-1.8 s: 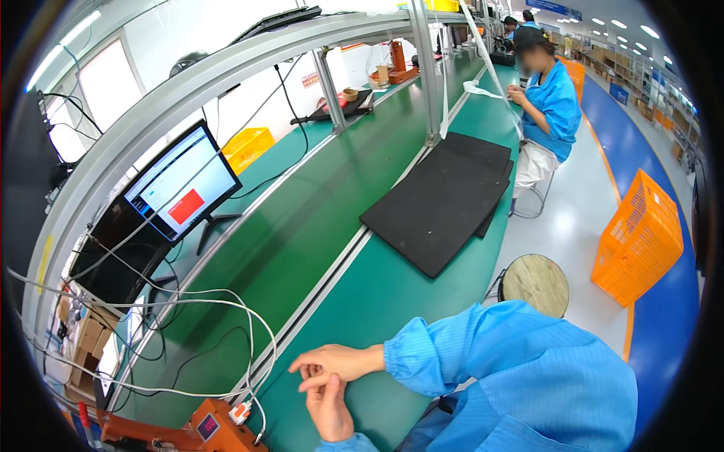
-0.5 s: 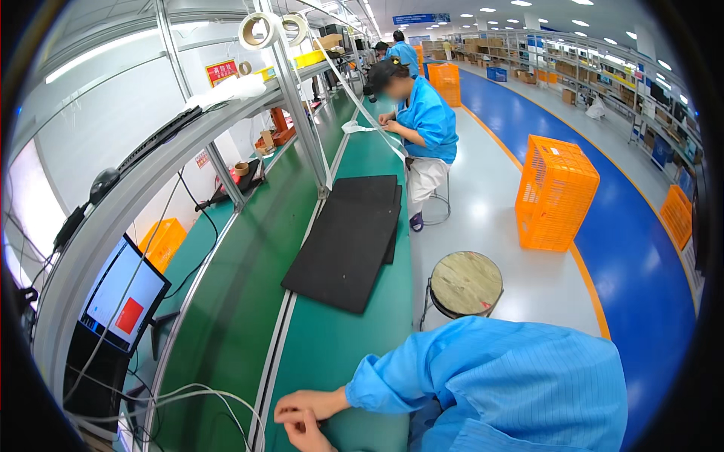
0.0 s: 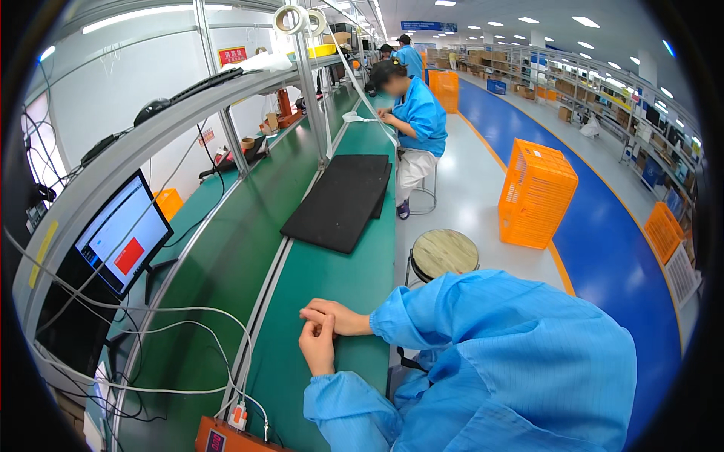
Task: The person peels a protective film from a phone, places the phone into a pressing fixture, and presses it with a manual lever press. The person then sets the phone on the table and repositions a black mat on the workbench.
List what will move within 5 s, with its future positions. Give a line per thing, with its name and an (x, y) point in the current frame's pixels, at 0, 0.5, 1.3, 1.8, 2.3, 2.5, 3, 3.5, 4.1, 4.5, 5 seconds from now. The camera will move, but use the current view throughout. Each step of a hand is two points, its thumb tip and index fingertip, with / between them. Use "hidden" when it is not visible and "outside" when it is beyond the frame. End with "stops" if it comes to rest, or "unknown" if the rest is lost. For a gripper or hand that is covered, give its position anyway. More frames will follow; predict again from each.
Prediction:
left hand: (328, 315)/(328, 320) (329, 321)/(328, 325) (322, 331)/(315, 326) (303, 337)/(296, 336) (315, 334)/(292, 330) (308, 336)/(298, 338) (300, 341)/(294, 341) (304, 341)/(302, 344) stops
right hand: (305, 313)/(304, 319) (305, 318)/(306, 322) (291, 335)/(289, 338) (280, 347)/(282, 351) (279, 345)/(273, 343) (273, 346)/(278, 358) (273, 352)/(265, 349) (275, 352)/(280, 366) (272, 349)/(272, 355) (272, 350)/(282, 369) (275, 355)/(273, 363)

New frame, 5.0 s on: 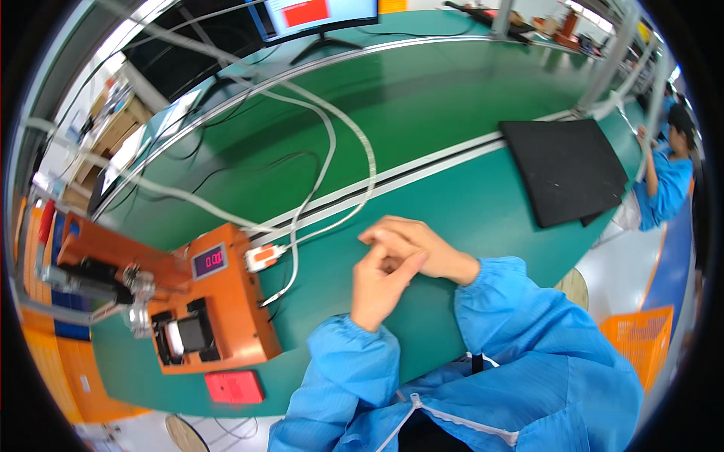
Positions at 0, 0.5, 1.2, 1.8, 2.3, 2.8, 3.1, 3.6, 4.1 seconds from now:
left hand: (419, 256)/(410, 252) (428, 252)/(423, 237) (430, 253)/(422, 234) (425, 251)/(421, 239) (401, 257)/(397, 242) (397, 250)/(391, 231) (395, 253)/(394, 247) (415, 257)/(417, 250) (417, 258)/(413, 241)
right hand: (377, 238)/(365, 237) (390, 227)/(381, 223) (392, 219)/(382, 215) (389, 217)/(381, 208) (366, 240)/(366, 210) (362, 233)/(364, 214) (363, 236)/(357, 247) (379, 242)/(367, 236) (374, 246)/(367, 230)

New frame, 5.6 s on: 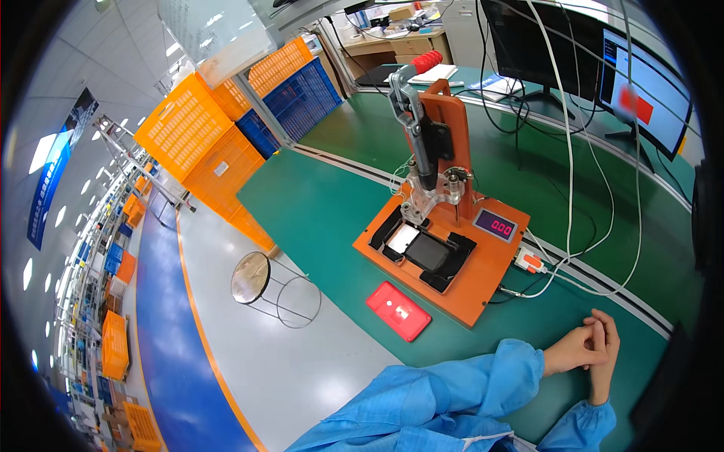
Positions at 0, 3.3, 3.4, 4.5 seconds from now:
left hand: (604, 355)/(602, 350) outside/(438, 403) (502, 428)/(533, 375) (566, 346)/(572, 338)

